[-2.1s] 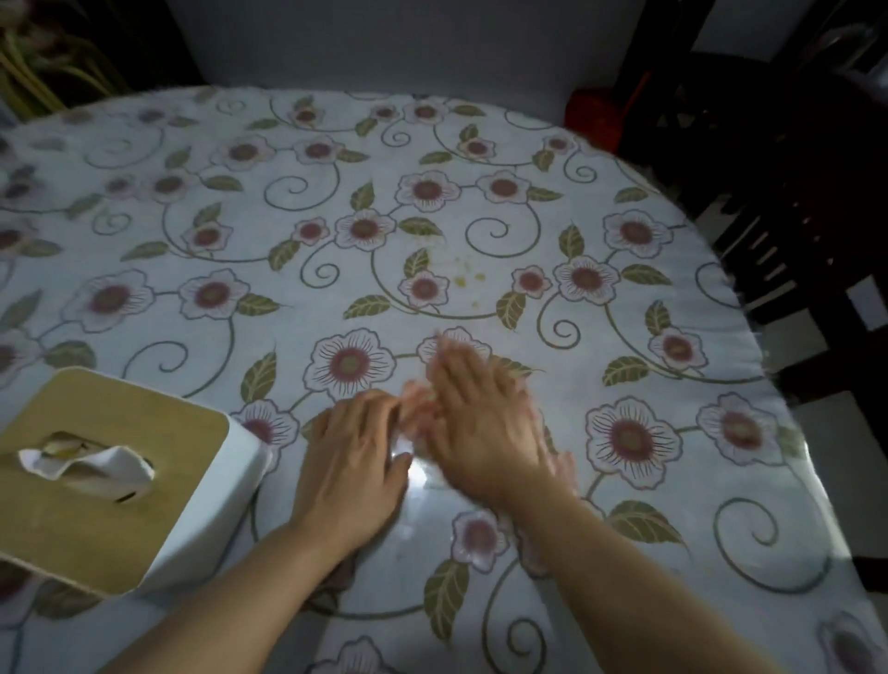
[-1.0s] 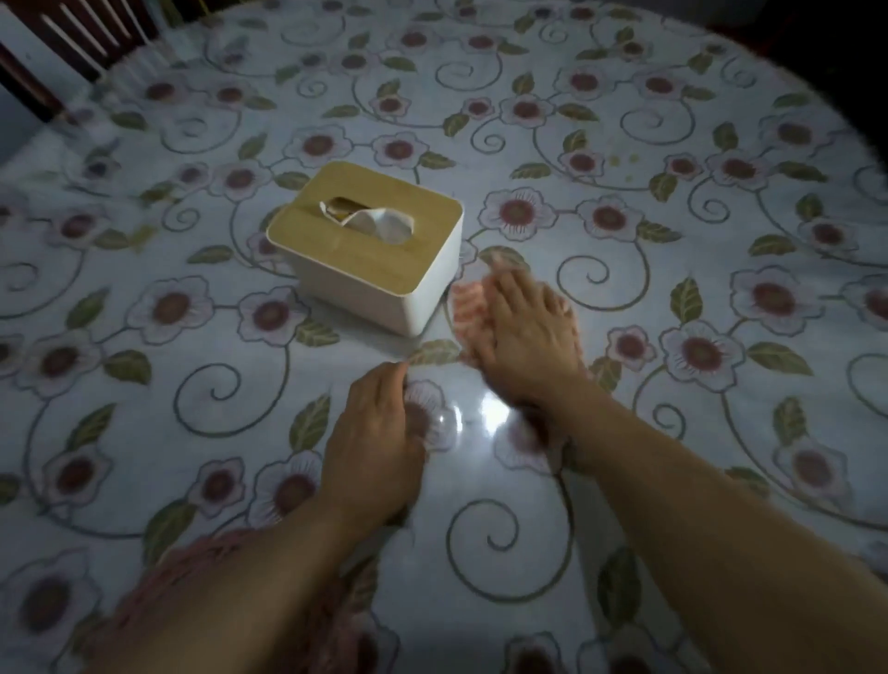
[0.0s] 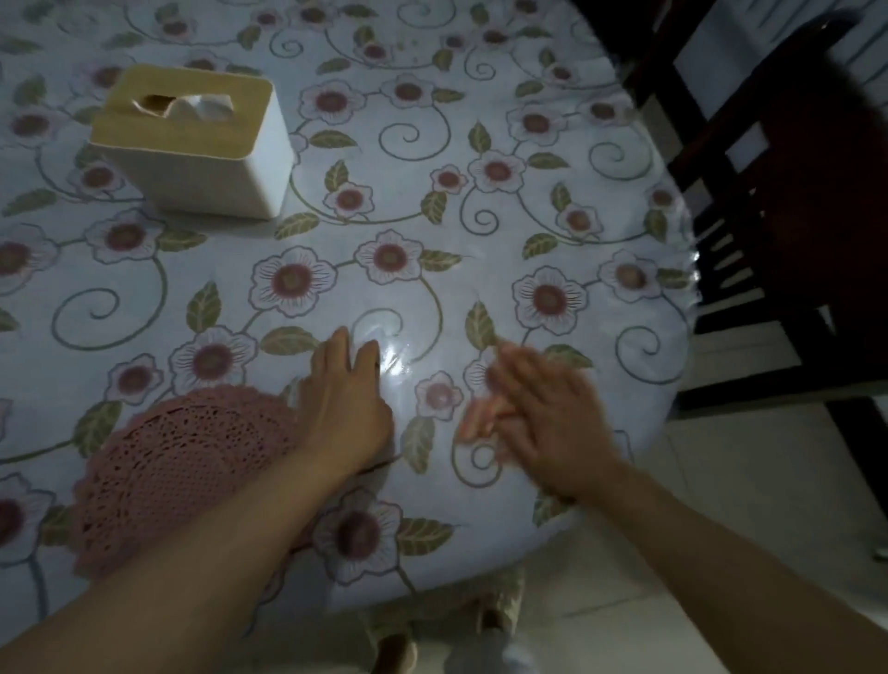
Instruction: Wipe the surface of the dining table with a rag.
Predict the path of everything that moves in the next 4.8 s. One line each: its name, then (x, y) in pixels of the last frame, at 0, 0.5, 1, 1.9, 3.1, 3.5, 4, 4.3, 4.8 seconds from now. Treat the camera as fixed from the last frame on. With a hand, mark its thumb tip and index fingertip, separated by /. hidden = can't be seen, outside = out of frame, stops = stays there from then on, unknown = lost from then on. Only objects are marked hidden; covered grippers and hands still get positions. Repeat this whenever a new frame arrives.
orange striped rag: (506, 417) (581, 369) (568, 285) (548, 190) outside outside outside outside outside
left hand: (375, 399)/(372, 340) (492, 341)/(493, 312) (507, 264)/(494, 224) (507, 163)/(483, 134) outside outside outside outside outside
right hand: (503, 418)/(498, 359) (573, 369)/(564, 314) (550, 285)/(544, 242) (538, 201)/(522, 152) outside outside outside outside outside

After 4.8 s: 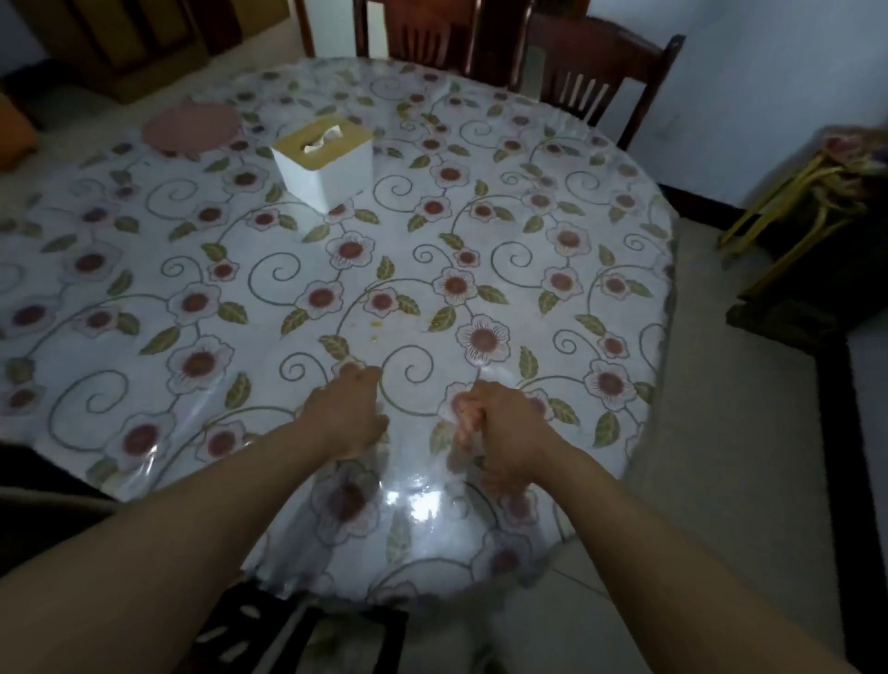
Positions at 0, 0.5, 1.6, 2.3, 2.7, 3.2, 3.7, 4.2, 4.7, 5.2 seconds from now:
orange striped rag: (479, 434) (444, 402) (386, 270) (344, 247) (356, 252) (267, 304) (182, 376) (284, 356) (414, 413) (492, 512)
left hand: (390, 413)/(378, 365) (394, 412)/(388, 372) (311, 348)/(289, 323) (309, 285)/(289, 273) (277, 309)/(252, 302) (171, 388)/(133, 378) (150, 440)/(93, 435) (192, 467)/(150, 459) (328, 456)/(306, 438) (412, 470)/(394, 460)
right hand: (478, 422)/(471, 424) (450, 389)/(452, 362) (356, 266)/(373, 247) (329, 235)/(325, 218) (340, 232)/(345, 211) (255, 286)/(247, 266) (146, 360)/(127, 331) (276, 343)/(263, 317) (414, 406)/(387, 371) (491, 510)/(458, 469)

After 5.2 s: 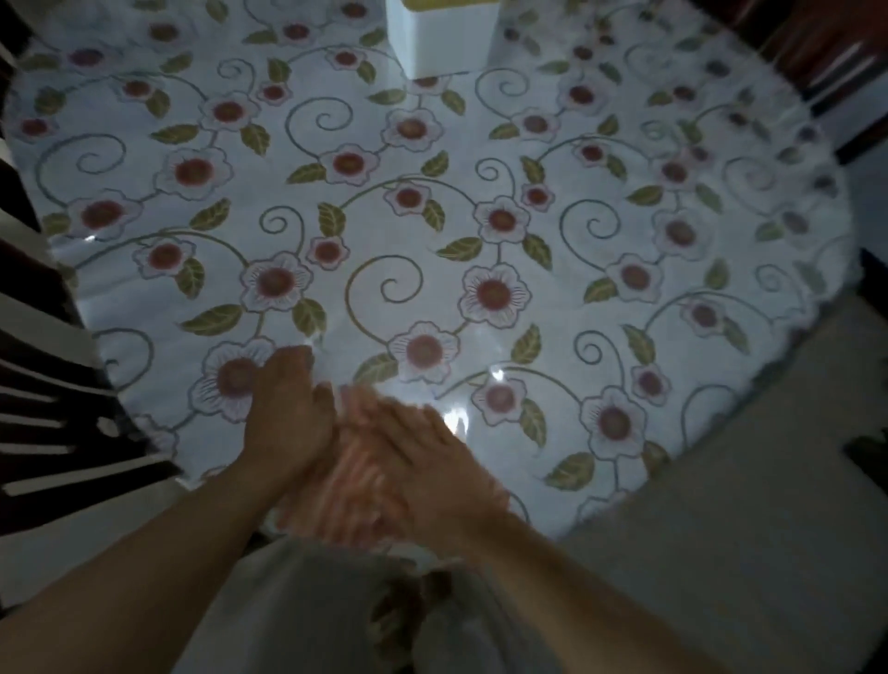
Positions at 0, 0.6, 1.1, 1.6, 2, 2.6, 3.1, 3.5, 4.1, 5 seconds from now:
orange striped rag: (372, 479) (603, 405) (733, 330) (752, 273) (747, 187) (691, 116) (643, 87) (573, 46) (510, 42) (659, 35)
left hand: (318, 385)/(309, 365) (531, 365)/(520, 347) (646, 317)/(627, 289) (678, 210)/(660, 187) (642, 173)/(625, 147) (615, 106)/(597, 86) (600, 87)/(579, 67) (557, 62)/(531, 48) (540, 55)/(506, 33) (599, 73)/(578, 54)
right hand: (371, 476)/(366, 412) (591, 390)/(600, 335) (739, 310)/(747, 262) (740, 248)/(747, 214) (744, 152)/(740, 137) (696, 92)/(678, 85) (642, 66)/(617, 63) (560, 30)/outside (503, 18)/outside (665, 15)/outside

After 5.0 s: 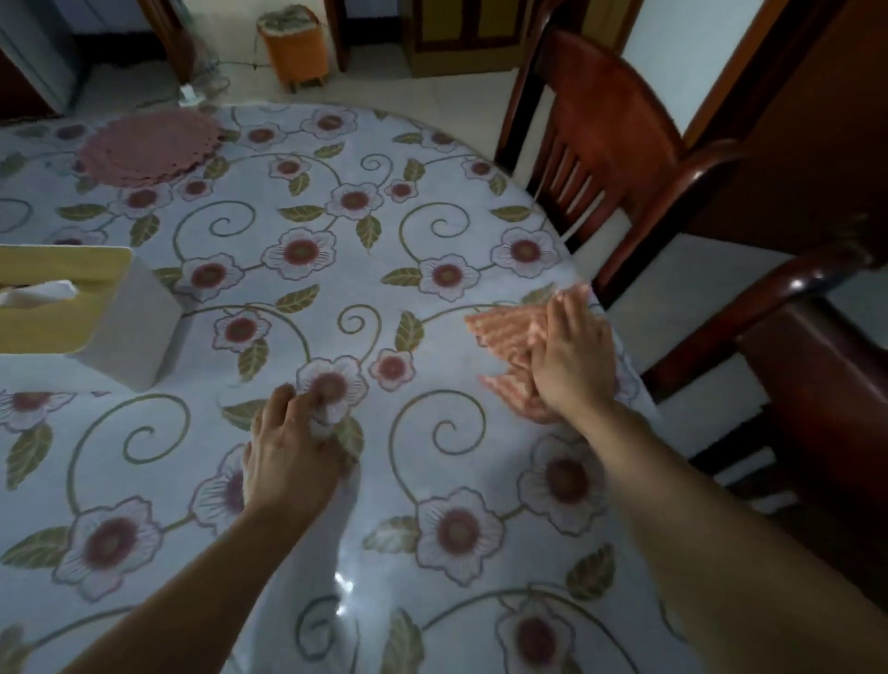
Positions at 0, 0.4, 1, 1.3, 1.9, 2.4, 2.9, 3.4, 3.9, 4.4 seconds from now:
orange striped rag: (530, 354) (571, 504) outside outside outside outside (857, 205) (652, 70) (467, 157) (430, 212)
left hand: (328, 440)/(316, 392) (411, 553)/(412, 498) outside outside outside outside/(652, 576) (654, 270)/(583, 240) (585, 176)/(520, 170) (466, 225)/(427, 252) (463, 247)/(444, 265)
right hand: (538, 332)/(559, 298) (587, 490)/(600, 450) outside outside outside outside (869, 182)/(810, 134) (654, 60)/(609, 27) (472, 150)/(416, 142) (466, 231)/(423, 240)

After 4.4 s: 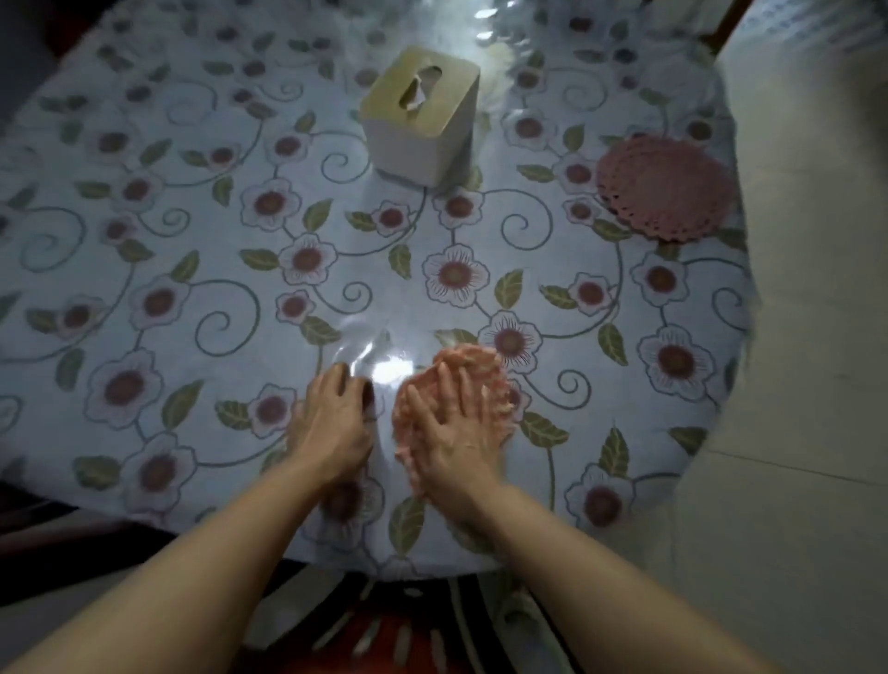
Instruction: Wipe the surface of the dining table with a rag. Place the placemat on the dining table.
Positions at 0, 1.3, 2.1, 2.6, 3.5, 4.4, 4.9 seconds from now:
orange striped rag: (451, 410) (486, 305) (396, 247) (409, 325) (701, 373) (755, 225) (755, 225)
left hand: (364, 409)/(365, 387) (394, 322)/(377, 309) (316, 340)/(282, 316) (318, 400)/(285, 382) (591, 466)/(539, 433) (672, 225)/(625, 219) (647, 208)/(602, 231)
right hand: (403, 439)/(407, 379) (453, 326)/(449, 279) (376, 246)/(363, 204) (399, 314)/(362, 298) (673, 341)/(669, 346) (705, 161)/(671, 145) (687, 157)/(678, 141)

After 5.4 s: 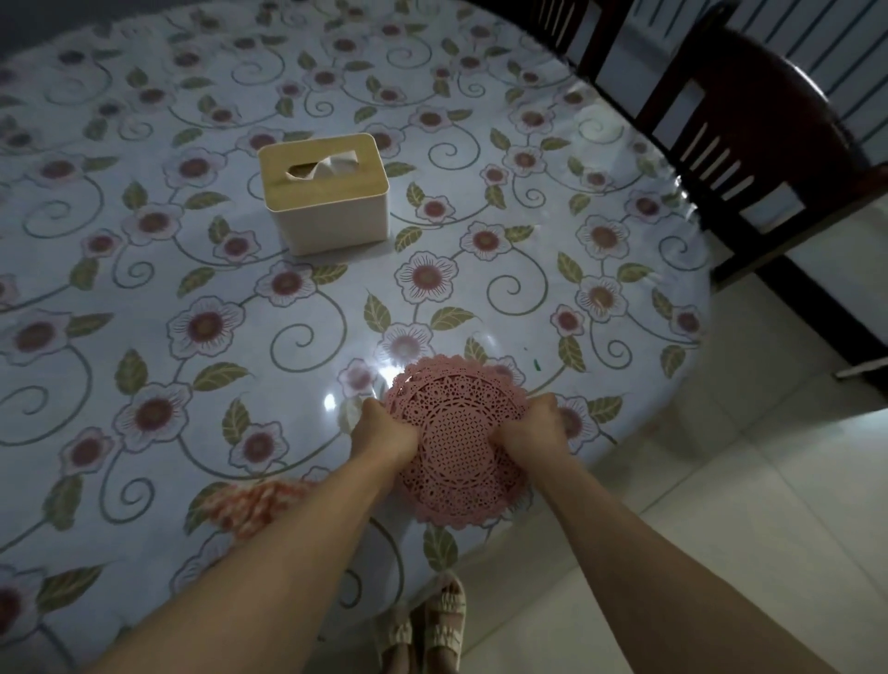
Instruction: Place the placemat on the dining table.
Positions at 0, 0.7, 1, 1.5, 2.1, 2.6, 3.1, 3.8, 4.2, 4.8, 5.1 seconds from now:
stack of pink lace placemats: (455, 441) (448, 316) (501, 211) (618, 102) (619, 57) (543, 115) (474, 145) (502, 123) (468, 98) (412, 90) (407, 95)
pink lace placemat: hidden hidden hidden hidden hidden (514, 143) (531, 238) (525, 296) stops
pink lace placemat: hidden hidden hidden hidden hidden hidden hidden hidden (518, 56) (468, 38) (454, 60)
left hand: (413, 435)/(386, 409) (395, 296)/(404, 285) (451, 223)/(475, 207) (624, 112)/(614, 85) (631, 51)/(634, 21) (546, 77)/(536, 60) (464, 124)/(458, 108) (492, 106)/(487, 87) (474, 62)/(466, 60) (402, 63)/(401, 56) (402, 65)/(388, 70)
right hand: (498, 432)/(527, 408) (495, 295)/(536, 253) (581, 149)/(623, 81) (713, 36)/outside outside (688, 23)/outside (635, 150)/(623, 137) (559, 64)/(555, 94) (559, 44)/(564, 31) (496, 42)/(493, 28) (475, 56)/(491, 37)

